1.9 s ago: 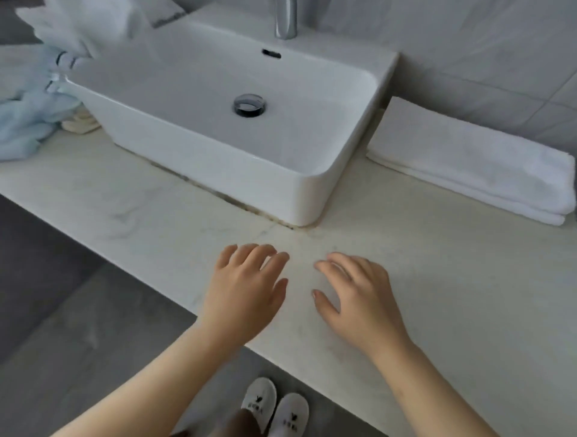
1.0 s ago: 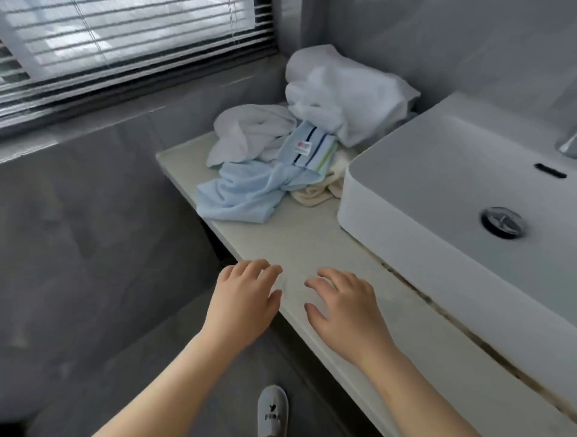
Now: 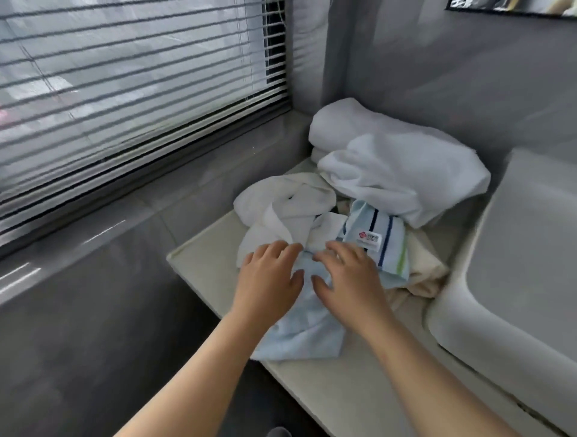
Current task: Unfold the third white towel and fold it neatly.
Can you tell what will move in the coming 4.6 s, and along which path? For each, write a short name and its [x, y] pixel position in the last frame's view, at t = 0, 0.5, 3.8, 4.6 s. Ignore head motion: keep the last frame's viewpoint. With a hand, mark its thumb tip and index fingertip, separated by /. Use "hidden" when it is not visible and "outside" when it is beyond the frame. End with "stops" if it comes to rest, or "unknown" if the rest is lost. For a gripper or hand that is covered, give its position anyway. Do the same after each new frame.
white towel with gold hotel lettering: [406, 174] [406, 174] outside outside
left hand: [302, 265]/[301, 238] [318, 227]/[317, 207] unknown
right hand: [310, 271]/[311, 248] [357, 203]/[369, 172] unknown

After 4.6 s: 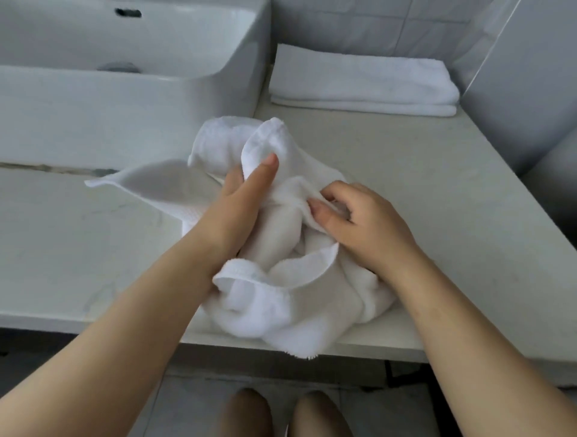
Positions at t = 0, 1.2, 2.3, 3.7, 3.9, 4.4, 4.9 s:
white towel with gold hotel lettering: [284, 239] [326, 202] [334, 210] [316, 228] [320, 218] [320, 217] [328, 208]
left hand: [279, 154]/[279, 159] [326, 189]/[323, 188] [320, 177]/[338, 156] [330, 166]/[320, 149] [319, 166]/[311, 155] [297, 142]/[278, 142] [308, 172]/[310, 139]
right hand: [308, 200]/[318, 212] [338, 144]/[351, 159] [426, 100]/[423, 104] [338, 157]/[330, 160] [393, 124]/[378, 121] [390, 140]/[385, 126] [380, 144]/[387, 147]

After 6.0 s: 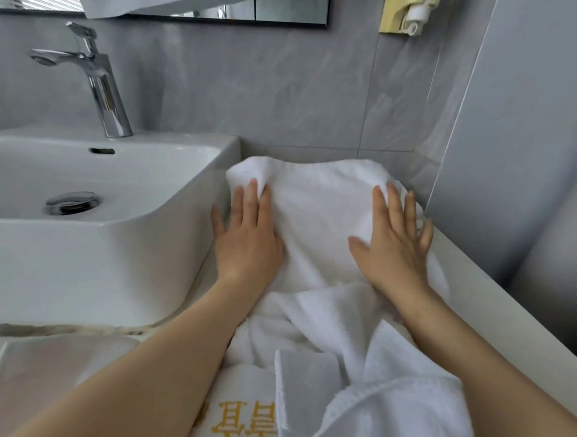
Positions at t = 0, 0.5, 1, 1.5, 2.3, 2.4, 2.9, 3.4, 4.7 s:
white towel with gold hotel lettering: [320, 302] [321, 287] [326, 290] [313, 297] [315, 383] [326, 397] [344, 389] outside [328, 328]
left hand: [269, 223]/[260, 181] [285, 215]/[275, 188] [272, 211]/[271, 204] [293, 251]/[287, 237] [298, 385]/[305, 345] [313, 407]/[313, 425] outside/[292, 407] [294, 384]/[293, 333] [305, 295]/[298, 265]
right hand: [353, 234]/[379, 183] [344, 224]/[355, 191] [363, 222]/[367, 213] [401, 271]/[391, 262] [405, 397]/[422, 296] [439, 421]/[394, 344] [460, 410]/[393, 407] [425, 379]/[414, 354] [410, 255]/[417, 258]

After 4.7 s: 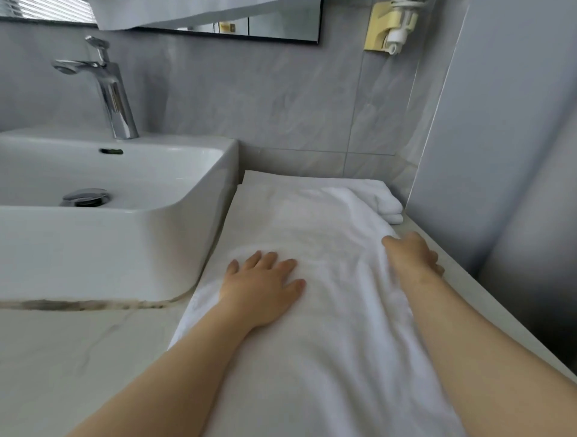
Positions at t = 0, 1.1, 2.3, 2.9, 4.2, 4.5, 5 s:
white towel with gold hotel lettering: [320, 306] [290, 295] [311, 288] [320, 303] [331, 389] [334, 395] outside
left hand: [301, 276]/[294, 252] [269, 259]/[271, 246] [287, 272]/[277, 247] [288, 276]/[278, 250] [290, 411]/[290, 341] [289, 389]/[290, 331] outside
right hand: [390, 244]/[397, 246] [314, 236]/[308, 228] [341, 242]/[357, 235] [350, 270]/[379, 250] [349, 409]/[336, 333] [362, 392]/[354, 338] outside

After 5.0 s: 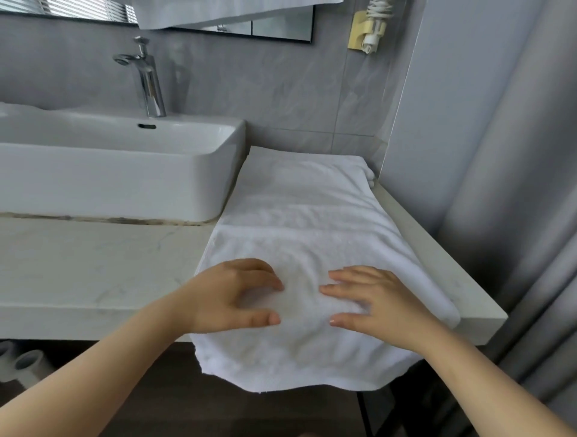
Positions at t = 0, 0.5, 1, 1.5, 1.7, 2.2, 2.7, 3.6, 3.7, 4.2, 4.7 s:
white towel with gold hotel lettering: [307, 266] [308, 260] [305, 228] [304, 228] [308, 229] [312, 226] [314, 227] [305, 213] [307, 213] [316, 258] [323, 283]
left hand: [280, 318]/[291, 287] [273, 265]/[267, 266] [257, 199]/[267, 193] [250, 225]/[261, 225] [247, 230]/[253, 232] [255, 307]/[271, 254] [235, 273]/[250, 261] [239, 229]/[235, 226] [239, 225]/[232, 228] [232, 234]/[228, 240] [236, 222]/[235, 228]
right hand: [324, 323]/[314, 291] [329, 271]/[323, 276] [331, 208]/[327, 209] [337, 228]/[336, 227] [342, 248]/[336, 236] [335, 315]/[330, 278] [367, 305]/[341, 285] [377, 230]/[385, 229] [377, 234]/[387, 232] [397, 243]/[404, 251] [398, 237]/[404, 244]

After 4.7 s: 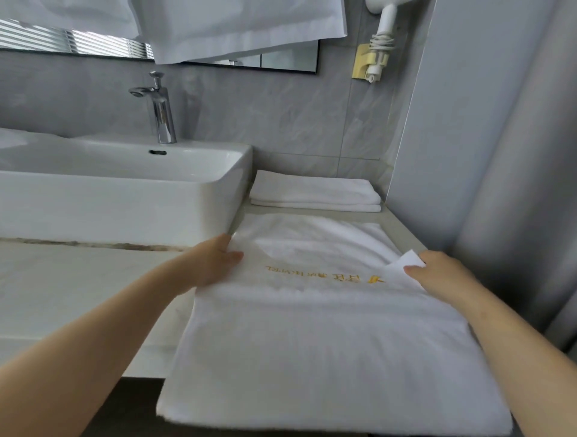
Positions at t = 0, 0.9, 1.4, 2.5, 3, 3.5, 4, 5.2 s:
white towel with gold hotel lettering: [329, 315] [323, 289] [317, 277] [316, 272] [317, 260] [317, 254] [323, 258] [323, 261]
left hand: [239, 250]/[239, 256] [253, 218]/[245, 214] [257, 216]/[253, 220] [263, 214]/[261, 214] [271, 203]/[273, 203] [271, 196]/[265, 193] [268, 203]/[261, 208] [262, 207]/[258, 207]
right hand: [406, 266]/[414, 274] [393, 228]/[392, 230] [394, 227]/[399, 231] [370, 227]/[374, 227] [371, 207]/[372, 207] [373, 208]/[374, 211] [384, 211]/[390, 218] [377, 218]/[380, 218]

